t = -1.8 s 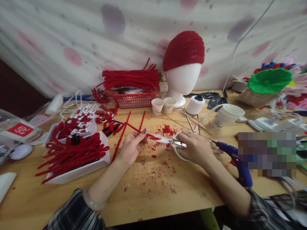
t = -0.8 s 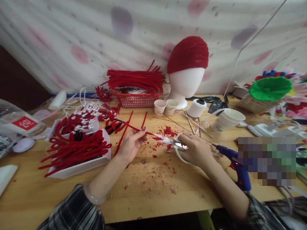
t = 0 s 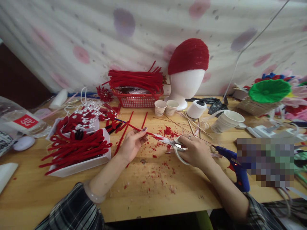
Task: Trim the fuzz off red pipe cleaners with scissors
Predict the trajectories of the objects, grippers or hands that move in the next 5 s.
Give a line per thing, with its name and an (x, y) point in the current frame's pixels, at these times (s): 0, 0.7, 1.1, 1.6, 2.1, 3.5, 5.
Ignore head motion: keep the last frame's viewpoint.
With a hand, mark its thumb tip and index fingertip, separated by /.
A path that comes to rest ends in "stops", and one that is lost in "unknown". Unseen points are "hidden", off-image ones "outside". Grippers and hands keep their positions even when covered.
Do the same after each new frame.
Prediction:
white-handled scissors: (173, 143) (173, 144) (173, 144) (173, 144) (173, 143) (172, 143) (187, 132)
red pipe cleaner: (143, 132) (144, 132) (145, 133) (145, 133) (145, 134) (146, 131) (133, 127)
left hand: (147, 131)/(144, 131) (148, 131)/(146, 131) (150, 132)/(148, 133) (152, 135)/(149, 133) (152, 136)/(150, 134) (148, 131)/(143, 128) (137, 126)/(132, 126)
right hand: (174, 145)/(180, 148) (175, 146)/(181, 149) (174, 147)/(180, 147) (174, 148)/(180, 148) (175, 148)/(182, 149) (173, 148)/(178, 147) (189, 127)/(184, 133)

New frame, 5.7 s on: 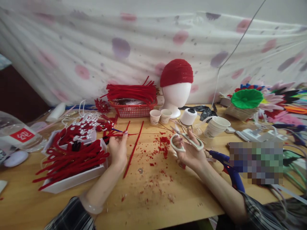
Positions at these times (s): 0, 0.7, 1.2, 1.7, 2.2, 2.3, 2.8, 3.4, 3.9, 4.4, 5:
white-handled scissors: (181, 135) (172, 145) (170, 146) (170, 145) (168, 147) (168, 148) (169, 147) (169, 149) stops
red pipe cleaner: (123, 134) (139, 138) (143, 142) (145, 143) (143, 141) stops
left hand: (128, 132)/(123, 134) (142, 137)/(138, 141) (149, 141)/(138, 147) (150, 141)/(139, 147) (148, 139)/(142, 140) (146, 138)/(141, 138) (144, 138)/(141, 140) (143, 137)/(141, 141) (142, 136)/(139, 138) stops
right hand: (186, 131)/(180, 136) (173, 150)/(176, 148) (172, 149)/(174, 148) (173, 148)/(173, 147) (172, 150)/(173, 148) (170, 151)/(172, 149) (171, 152)/(174, 149) (170, 153)/(175, 152) stops

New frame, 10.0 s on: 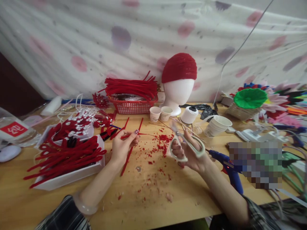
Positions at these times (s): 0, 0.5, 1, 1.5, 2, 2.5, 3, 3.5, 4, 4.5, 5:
white-handled scissors: (181, 137) (192, 132) (172, 146) (167, 149) (166, 151) (166, 151) (167, 150) (174, 147) (179, 142) (189, 140) (172, 146)
red pipe cleaner: (136, 134) (139, 135) (133, 133) (144, 141) (145, 141) (144, 142) (144, 138) (140, 136) (130, 130) (139, 135) (142, 137)
left hand: (139, 132)/(134, 135) (142, 134)/(141, 132) (135, 130)/(134, 137) (145, 137)/(141, 144) (147, 138)/(146, 143) (147, 138)/(146, 141) (144, 136)/(142, 136) (141, 133)/(137, 134) (133, 129)/(130, 129) (140, 133)/(136, 131) (140, 132)/(142, 134)
right hand: (181, 134)/(176, 147) (196, 128)/(186, 140) (175, 152)/(176, 148) (169, 153)/(171, 151) (166, 158)/(171, 155) (166, 157)/(172, 156) (168, 155)/(173, 155) (170, 151)/(178, 154) (183, 134)/(179, 142) (191, 144)/(180, 154) (172, 153)/(178, 152)

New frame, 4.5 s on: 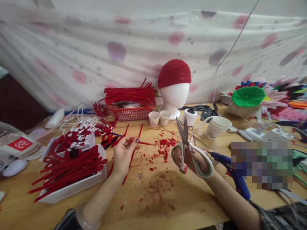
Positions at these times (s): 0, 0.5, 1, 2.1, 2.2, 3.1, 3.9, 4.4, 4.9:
white-handled scissors: (186, 144) (172, 150) (167, 154) (168, 155) (168, 155) (168, 156) (167, 156) (167, 155) (171, 150)
right hand: (188, 149)/(179, 159) (172, 158)/(177, 156) (167, 162)/(173, 159) (169, 160)/(175, 161) (170, 160)/(175, 160) (168, 163)/(174, 160) (168, 164)/(176, 164) (168, 162)/(176, 163) (172, 156)/(175, 154)

